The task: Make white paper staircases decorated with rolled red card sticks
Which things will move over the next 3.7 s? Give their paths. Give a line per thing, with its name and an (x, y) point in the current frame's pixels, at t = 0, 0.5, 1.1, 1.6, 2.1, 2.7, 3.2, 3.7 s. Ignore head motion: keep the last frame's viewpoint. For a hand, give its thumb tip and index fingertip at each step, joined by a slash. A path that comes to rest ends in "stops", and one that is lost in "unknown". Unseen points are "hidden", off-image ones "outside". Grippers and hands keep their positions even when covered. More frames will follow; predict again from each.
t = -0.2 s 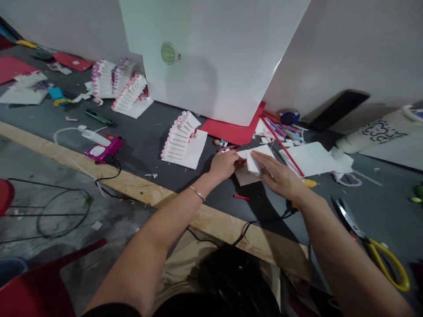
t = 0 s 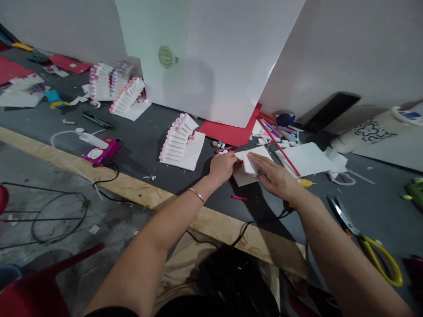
white paper staircase in progress: (250, 165) (249, 164) (256, 162) (256, 162) (263, 163) stops
short rolled red card stick: (239, 198) (239, 198) (239, 198) (239, 198) (239, 198) (239, 198) (239, 198) (267, 186)
left hand: (237, 163)/(239, 165) (240, 164)/(239, 163) (226, 161)/(231, 154) (219, 155)/(227, 149) (242, 175)/(242, 173) (241, 169)/(242, 168) (243, 168)/(241, 169) (241, 165)/(241, 165)
right hand: (261, 175)/(246, 155) (263, 172)/(249, 152) (268, 197)/(259, 193) (287, 197)/(278, 190) (284, 195)/(279, 190) (271, 198)/(257, 186) (252, 196)/(245, 192) (269, 190)/(267, 192)

